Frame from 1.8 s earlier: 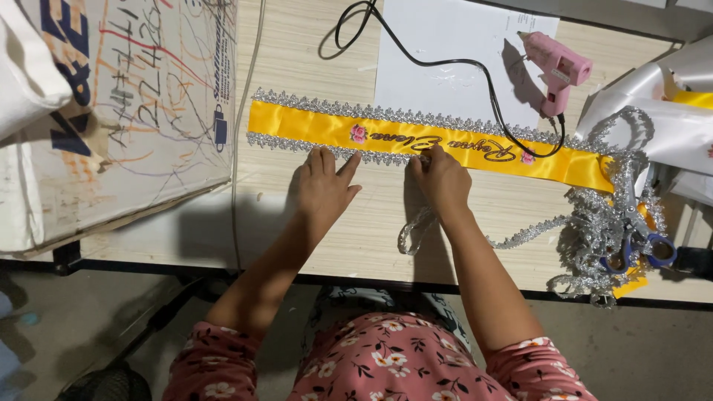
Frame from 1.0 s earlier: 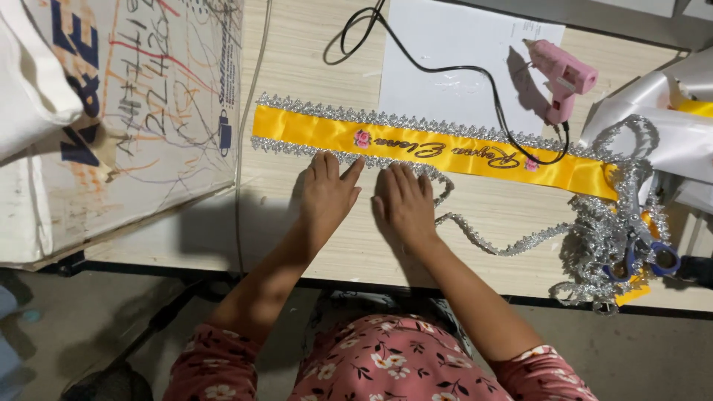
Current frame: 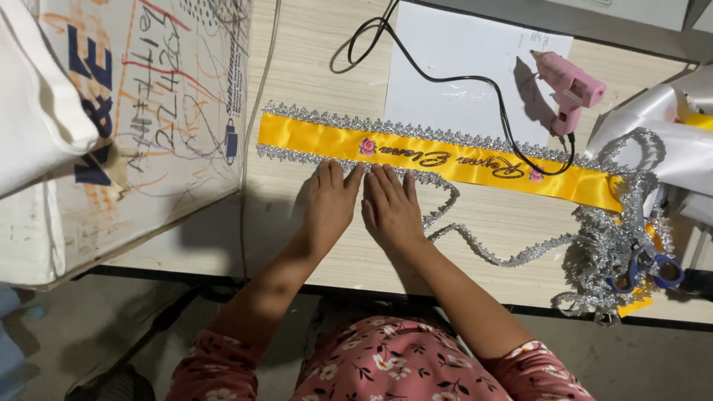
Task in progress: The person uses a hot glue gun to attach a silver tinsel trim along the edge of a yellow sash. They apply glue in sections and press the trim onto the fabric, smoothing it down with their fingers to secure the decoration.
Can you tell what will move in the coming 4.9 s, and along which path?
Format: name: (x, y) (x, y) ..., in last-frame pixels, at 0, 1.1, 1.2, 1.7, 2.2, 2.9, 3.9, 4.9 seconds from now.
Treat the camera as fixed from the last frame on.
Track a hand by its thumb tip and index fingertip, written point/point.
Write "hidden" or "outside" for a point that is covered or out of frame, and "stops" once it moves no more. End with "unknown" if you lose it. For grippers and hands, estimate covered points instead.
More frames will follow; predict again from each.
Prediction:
yellow satin sash: (439, 159) (439, 159) (439, 159) (439, 159) (439, 159) (424, 181) (426, 179) (408, 172)
silver tinsel trim: (436, 179) (439, 182) (440, 184) (439, 184) (442, 189) (417, 208) (429, 198) (404, 195)
left hand: (346, 189)/(358, 162) (351, 187)/(348, 164) (352, 189)/(349, 164) (358, 197)/(357, 165) (362, 193)/(357, 166) (302, 164)/(301, 150) (264, 120)/(260, 120) (241, 136)/(231, 132)
right hand: (368, 202)/(373, 173) (395, 204)/(400, 180) (397, 204)/(401, 180) (364, 201)/(368, 175) (385, 205)/(390, 180) (451, 206)/(455, 198) (532, 179)/(526, 182) (489, 185)/(492, 183)

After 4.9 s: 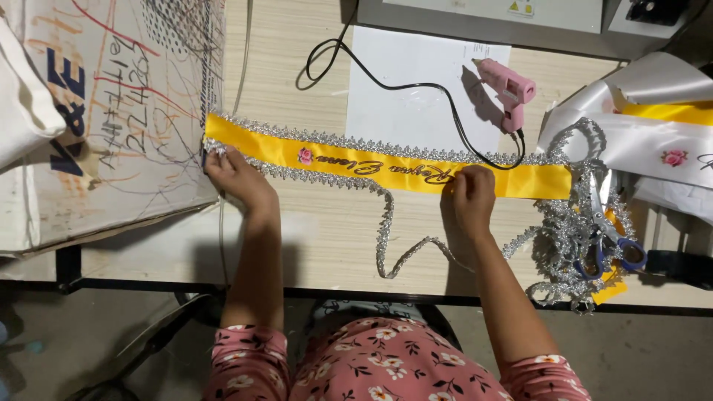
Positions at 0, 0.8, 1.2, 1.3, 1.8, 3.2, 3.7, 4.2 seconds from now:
silver tinsel trim: (385, 194) (397, 200) (413, 213) (418, 214) (405, 203) (366, 227) (346, 234) (350, 254)
left hand: (227, 150)/(218, 147) (352, 196)/(356, 180) (354, 193)/(359, 181) (353, 194)/(358, 182) (352, 193)/(357, 185) (367, 183)/(353, 191) (375, 198)/(349, 189) (349, 181)/(345, 172)
right hand: (460, 175)/(463, 173) (406, 206)/(413, 200) (424, 230)/(423, 209) (440, 236)/(437, 216) (390, 187)/(374, 165) (358, 253)/(363, 247) (329, 252)/(324, 243) (418, 209)/(424, 202)

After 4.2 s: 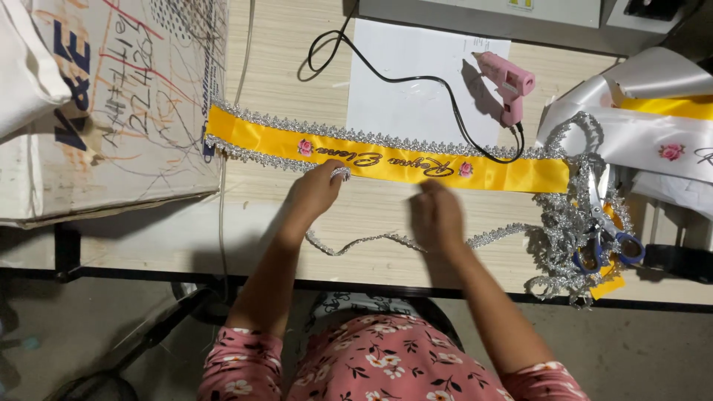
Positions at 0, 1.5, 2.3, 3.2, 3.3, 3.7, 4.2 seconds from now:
pink hot glue gun: (507, 82) (536, 76) (408, 153) (388, 159) (387, 159) (380, 158) (373, 158)
left hand: (344, 175)/(340, 166) (348, 172)/(339, 172) (336, 166)/(334, 163) stops
right hand: (413, 202)/(418, 195) (533, 93)/(540, 91) (416, 170)/(418, 161) (394, 170)/(396, 167) (391, 171)/(394, 166) (386, 170)/(390, 163) (377, 169)/(390, 162)

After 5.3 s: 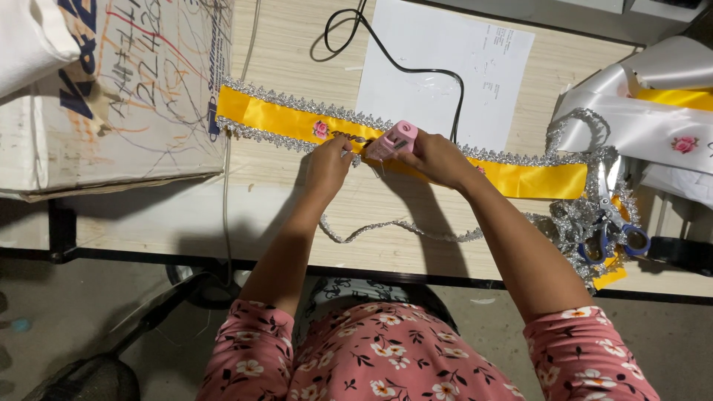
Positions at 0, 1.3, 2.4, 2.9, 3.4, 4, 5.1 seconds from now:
silver tinsel trim: (358, 232) (357, 231) (356, 232) (357, 230) (364, 231) (364, 234) (398, 184)
pink hot glue gun: (396, 143) (416, 149) (440, 159) (449, 167) (525, 71) (504, 73) (504, 73)
left hand: (352, 154)/(346, 148) (352, 154)/(347, 148) (351, 154)/(345, 149) (352, 154)/(345, 148) (355, 157)/(348, 153) (357, 163)/(350, 157) (350, 177)/(359, 162)
right hand: (396, 155)/(410, 147) (419, 163)/(431, 153) (442, 173)/(451, 161) (451, 182)/(458, 172) (516, 92)/(521, 71) (519, 151)/(500, 155) (401, 190)/(397, 194)

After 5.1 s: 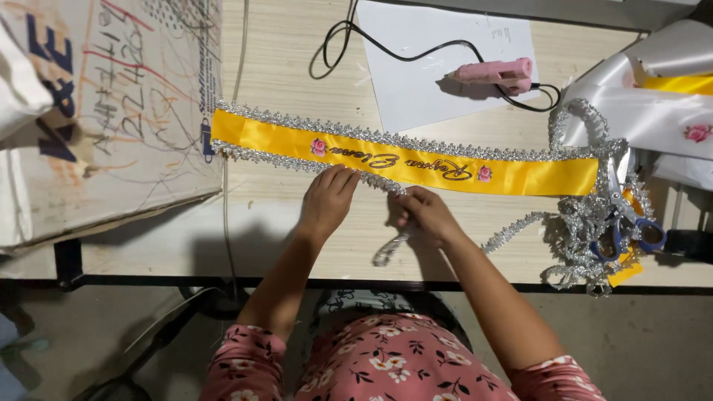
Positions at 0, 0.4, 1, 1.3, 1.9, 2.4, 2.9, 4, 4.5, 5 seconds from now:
silver tinsel trim: (398, 192) (414, 192) (422, 189) stops
left hand: (349, 188)/(356, 173) (351, 187)/(357, 174) (353, 191)/(362, 173) (354, 191)/(362, 173) (357, 183)/(358, 170) (368, 196)/(367, 161) (369, 200)/(377, 172) (368, 202)/(377, 177) stops
right hand: (402, 197)/(398, 201) (420, 192)/(421, 195) (427, 188)/(433, 192) (427, 185)/(436, 190) (428, 185)/(436, 190) (426, 185)/(437, 191) (427, 183)/(438, 189) (425, 182)/(439, 186) stops

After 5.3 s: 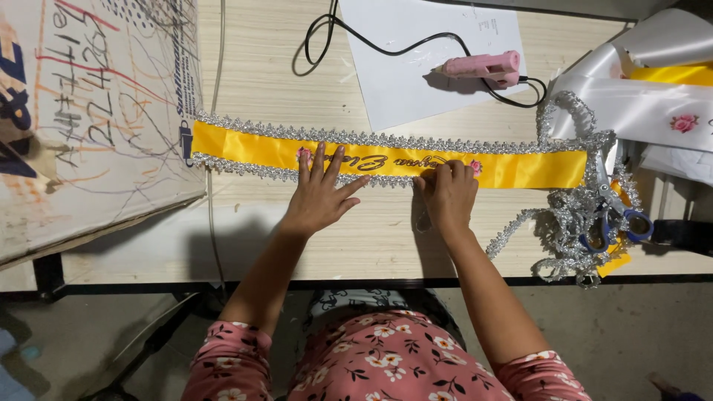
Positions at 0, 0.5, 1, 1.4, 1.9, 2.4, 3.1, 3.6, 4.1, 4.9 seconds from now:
silver tinsel trim: (418, 183) (426, 184) (428, 184) (428, 184) (431, 184) stops
left hand: (359, 201)/(369, 176) (361, 201)/(369, 176) (360, 201)/(369, 175) (358, 201)/(366, 174) (374, 213)/(369, 183) (370, 213)/(360, 180) (357, 200)/(355, 190) (342, 198)/(355, 182) (349, 204)/(340, 205) (380, 221)/(376, 208)
right hand: (417, 180)/(435, 172) (370, 211)/(376, 185) (414, 196)/(417, 180) (415, 197)/(416, 178) (372, 214)/(376, 185) (386, 210)/(397, 182) (393, 214)/(404, 185) (393, 212)/(404, 185) (392, 212)/(402, 184) (395, 214)/(396, 189)

